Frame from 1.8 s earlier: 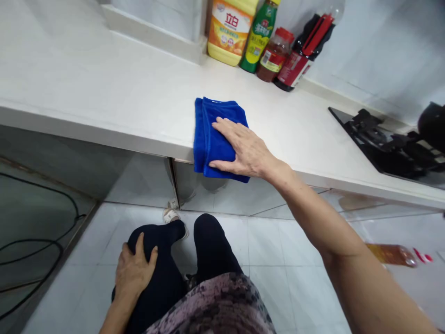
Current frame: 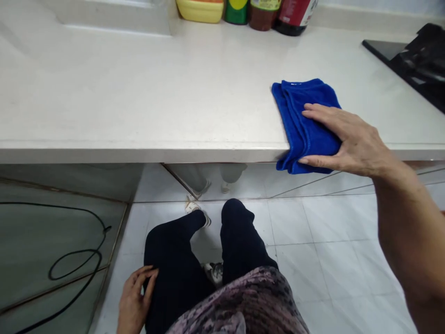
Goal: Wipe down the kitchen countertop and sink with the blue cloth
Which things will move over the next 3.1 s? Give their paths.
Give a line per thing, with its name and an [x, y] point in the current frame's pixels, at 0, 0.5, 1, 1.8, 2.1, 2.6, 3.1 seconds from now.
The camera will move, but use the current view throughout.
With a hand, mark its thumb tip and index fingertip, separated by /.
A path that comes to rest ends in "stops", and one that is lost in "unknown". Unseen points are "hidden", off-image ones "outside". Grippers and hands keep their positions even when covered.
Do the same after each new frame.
blue cloth: [308, 125] [284, 128] [141, 126] [267, 136] [295, 136] [226, 133] [112, 132]
left hand: [156, 277]/[155, 272] [160, 258]/[161, 255] [178, 313]/[185, 320] [155, 245]/[156, 239] [150, 245]/[154, 242] [156, 269]/[163, 267] [190, 254]/[197, 250]
right hand: [302, 158]/[303, 110] [275, 162]/[275, 108] [117, 164]/[113, 108] [266, 165]/[260, 115] [294, 163]/[292, 115] [220, 162]/[214, 107] [72, 162]/[88, 107]

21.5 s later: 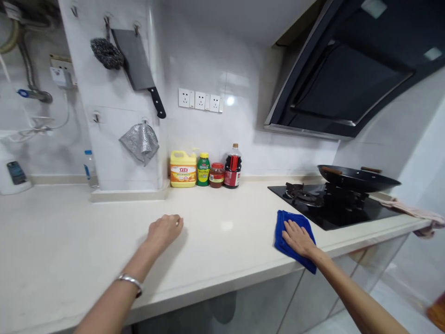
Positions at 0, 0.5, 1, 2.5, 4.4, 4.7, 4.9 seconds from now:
blue cloth: [296, 239] [228, 247] [180, 221] [279, 215] [289, 232] [286, 225] [281, 217]
left hand: [181, 218]/[180, 225] [167, 224]/[169, 230] [161, 223]/[164, 222] [155, 222]/[160, 223] unknown
right hand: [284, 233]/[286, 223] [213, 246]/[216, 229] [165, 222]/[171, 211] [270, 210]/[272, 205] [288, 232]/[289, 221] [277, 224]/[283, 216] [271, 215]/[279, 210]

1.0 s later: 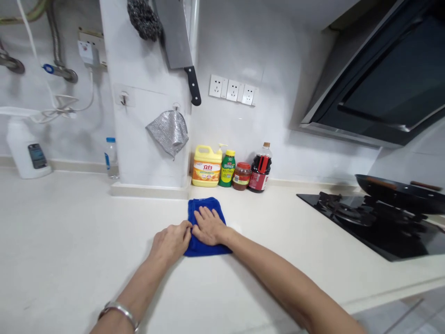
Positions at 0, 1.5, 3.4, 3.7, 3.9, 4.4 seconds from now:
blue cloth: [207, 226] [319, 230] [341, 255] [334, 245] [325, 233] [274, 219]
right hand: [191, 227]/[195, 212] [308, 223]/[308, 216] [342, 255]/[337, 240] [324, 243]/[327, 232] [312, 229]/[319, 223] [260, 216]/[271, 210]

